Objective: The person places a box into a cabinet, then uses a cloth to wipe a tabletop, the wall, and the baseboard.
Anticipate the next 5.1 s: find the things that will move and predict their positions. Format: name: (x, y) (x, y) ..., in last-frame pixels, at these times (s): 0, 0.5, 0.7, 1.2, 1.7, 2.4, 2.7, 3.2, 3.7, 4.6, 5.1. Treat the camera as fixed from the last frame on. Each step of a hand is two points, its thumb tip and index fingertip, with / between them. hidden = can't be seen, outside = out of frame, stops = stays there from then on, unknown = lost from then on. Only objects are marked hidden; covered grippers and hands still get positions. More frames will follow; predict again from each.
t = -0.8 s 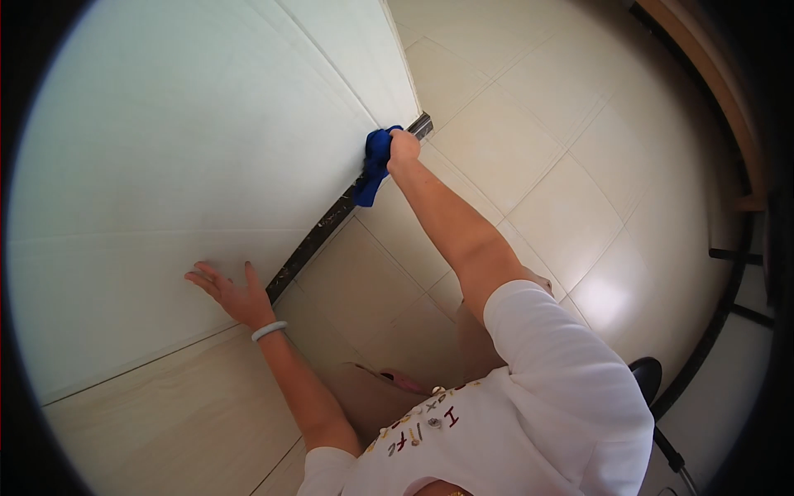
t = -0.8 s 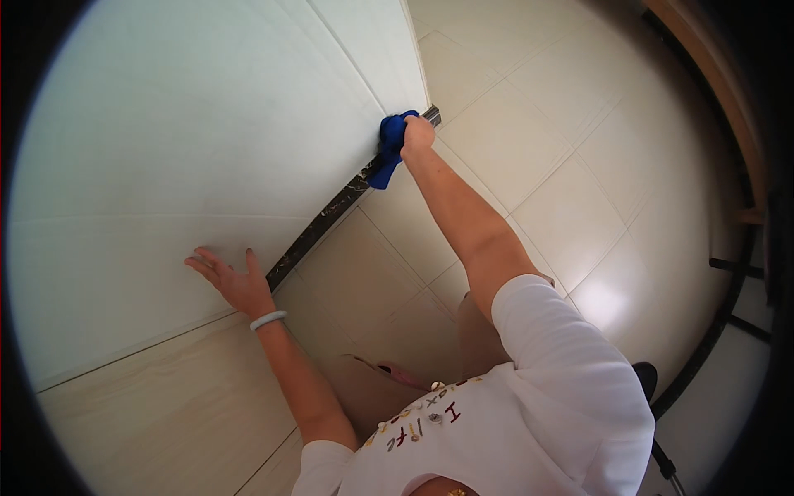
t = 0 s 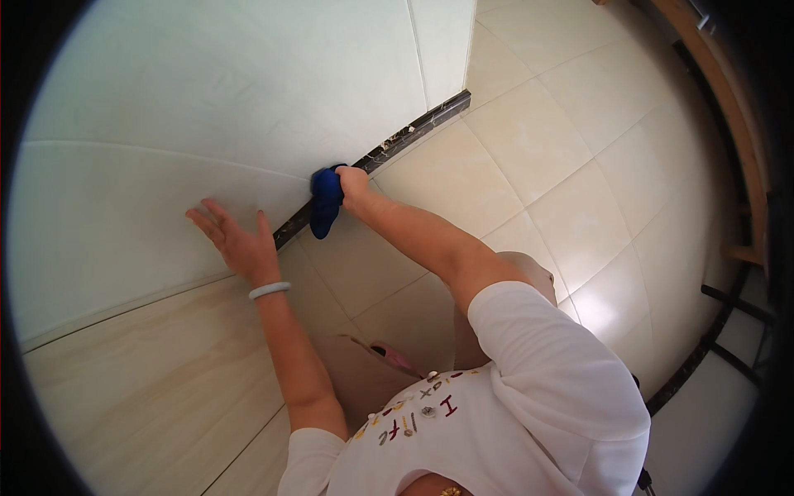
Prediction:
blue cleaning cloth: (325, 196) (409, 122) (451, 108) (483, 134) (396, 232) (412, 229) (413, 226) (338, 240) (374, 284) (369, 360) (402, 200)
left hand: (257, 209)/(204, 197) (254, 205)/(203, 195) (251, 210)/(200, 201) (251, 204)/(194, 203) (249, 219)/(202, 208) (222, 416)/(229, 413) (275, 441)/(278, 440) (316, 418)/(307, 418) (318, 394)/(309, 393) (309, 386)/(299, 382) (308, 383)/(298, 381)
right hand: (335, 169)/(335, 170) (423, 107)/(427, 104) (459, 95)/(467, 83) (489, 154)/(501, 128) (420, 236)/(393, 224) (428, 222)/(405, 213) (427, 221)/(402, 209) (342, 236)/(337, 214) (386, 278)/(366, 274) (382, 364)/(367, 371) (398, 215)/(391, 191)

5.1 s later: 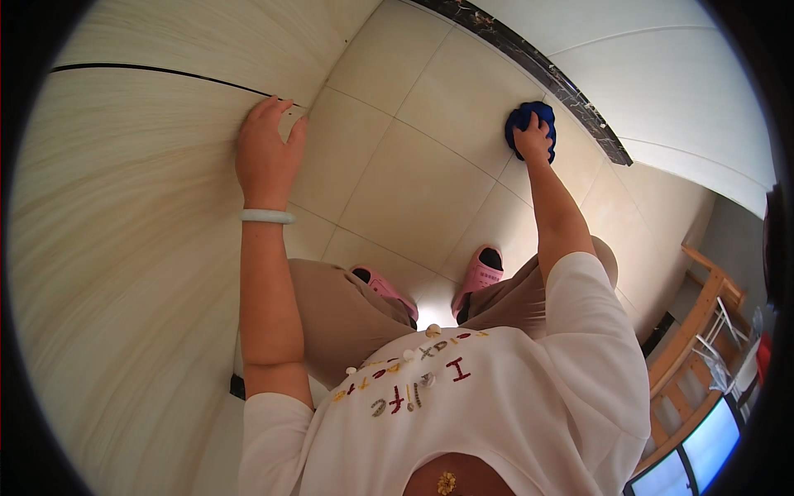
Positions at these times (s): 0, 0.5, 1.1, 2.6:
blue cleaning cloth: (527, 126) (369, 211) (500, 160) (433, 90)
left hand: (301, 119)/(288, 103) (322, 107)/(306, 93) (322, 110)/(304, 97) (335, 135)/(325, 116)
right hand: (512, 127)/(529, 112) (375, 240)/(360, 217) (509, 186)/(495, 163) (453, 79)/(440, 66)

